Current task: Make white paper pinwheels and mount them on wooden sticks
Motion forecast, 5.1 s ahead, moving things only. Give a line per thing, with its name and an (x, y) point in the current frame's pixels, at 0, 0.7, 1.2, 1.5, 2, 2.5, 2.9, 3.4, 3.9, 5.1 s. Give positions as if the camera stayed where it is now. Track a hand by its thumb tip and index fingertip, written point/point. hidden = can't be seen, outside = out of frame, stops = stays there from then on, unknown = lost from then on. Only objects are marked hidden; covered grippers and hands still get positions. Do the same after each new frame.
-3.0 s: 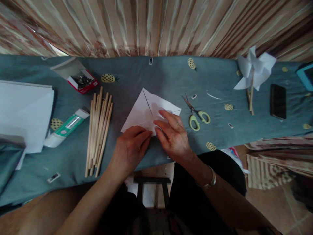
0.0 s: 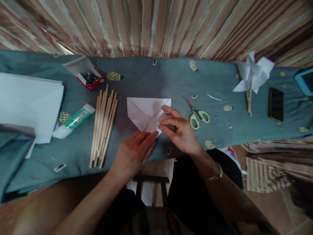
white paper sheet with pinwheel cuts: (150, 118) (150, 119) (150, 118) (150, 119) (150, 119) (149, 119) (149, 119) (149, 117) (149, 117) (161, 124)
left hand: (154, 143)/(158, 134) (153, 143)/(156, 139) (154, 142)/(156, 139) (153, 142)/(156, 140) (153, 142)/(156, 142) (154, 142)/(155, 142) (153, 143)/(155, 140) (141, 138)/(148, 132) (134, 131)/(141, 122) (167, 151)/(165, 145)
right hand: (159, 127)/(158, 128) (157, 125)/(156, 128) (157, 125)/(156, 127) (157, 125)/(155, 126) (156, 127)/(147, 125) (153, 133)/(144, 124) (166, 110)/(161, 94) (168, 107)/(167, 94) (172, 113)/(171, 104) (182, 134)/(183, 126)

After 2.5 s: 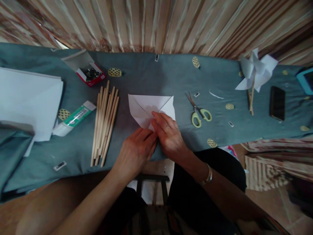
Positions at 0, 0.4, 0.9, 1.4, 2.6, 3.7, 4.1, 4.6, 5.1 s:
white paper sheet with pinwheel cuts: (152, 117) (152, 117) (151, 115) (151, 115) (164, 122) (164, 123) (165, 126) stops
left hand: (157, 140)/(158, 140) (156, 141)/(158, 139) (144, 136)/(151, 130) (136, 129)/(144, 120) (170, 150)/(167, 144) (167, 147)/(163, 148) (166, 152)/(162, 150) (162, 151)/(161, 151) (165, 151)/(162, 152)
right hand: (156, 131)/(147, 122) (169, 108)/(164, 91) (171, 104)/(170, 92) (175, 111)/(174, 101) (185, 133)/(185, 125) (189, 134)/(179, 130) (181, 147)/(176, 148) (175, 142)/(172, 143) (173, 136)/(171, 137)

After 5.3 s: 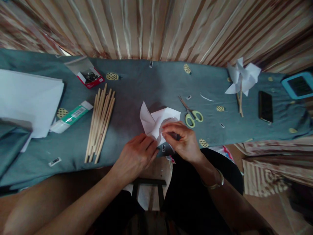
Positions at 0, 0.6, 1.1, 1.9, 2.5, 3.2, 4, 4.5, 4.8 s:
left hand: (158, 148)/(157, 145) (156, 148)/(160, 142) (156, 147)/(159, 143) (156, 147)/(159, 144) (156, 147)/(159, 144) (155, 145)/(158, 142) (142, 140)/(149, 134) (141, 139)/(146, 133) (139, 139)/(144, 134)
right hand: (164, 133)/(162, 135) (161, 130)/(159, 132) (161, 130)/(160, 130) (161, 130)/(156, 130) (163, 136)/(154, 129) (163, 135)/(153, 129) (176, 119)/(173, 109) (179, 121)/(176, 112) (176, 129)/(171, 123)

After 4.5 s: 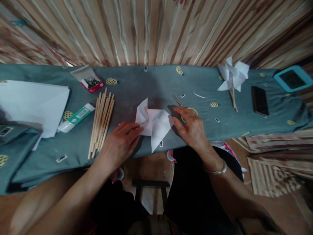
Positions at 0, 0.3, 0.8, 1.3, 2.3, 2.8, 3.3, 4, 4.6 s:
left hand: (139, 135)/(143, 130) (137, 136)/(142, 131) (141, 137)/(143, 131) (141, 137)/(145, 134) (142, 134)/(146, 131) (142, 134)/(146, 130) (142, 134)/(147, 130) (145, 134)/(150, 130) (146, 133)/(151, 129)
right hand: (173, 117)/(170, 109) (171, 124)/(166, 119) (169, 123)/(164, 115) (153, 133)/(151, 135) (152, 132)/(147, 132) (157, 130)/(150, 126) (155, 131)/(148, 124) (151, 127)/(147, 124) (153, 129)/(147, 124)

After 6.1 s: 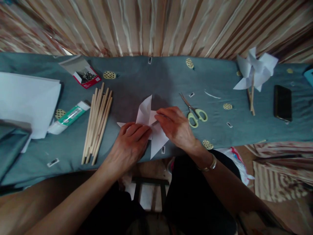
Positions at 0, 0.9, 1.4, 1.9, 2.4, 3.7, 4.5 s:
right hand: (160, 120)/(153, 119) (159, 121)/(154, 121) (170, 116)/(162, 108) (184, 123)/(178, 118) (184, 129)/(184, 120) (186, 133)/(181, 125) (168, 142)/(161, 131)

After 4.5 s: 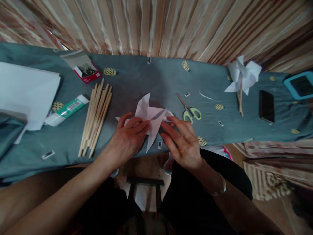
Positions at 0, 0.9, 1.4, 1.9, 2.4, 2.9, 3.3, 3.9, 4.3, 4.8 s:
right hand: (165, 136)/(159, 125) (158, 122)/(152, 116) (156, 120)/(150, 122) (161, 124)/(159, 121) (153, 133)/(154, 120) (159, 134)/(156, 120) (158, 132)/(152, 121) (154, 131)/(149, 120) stops

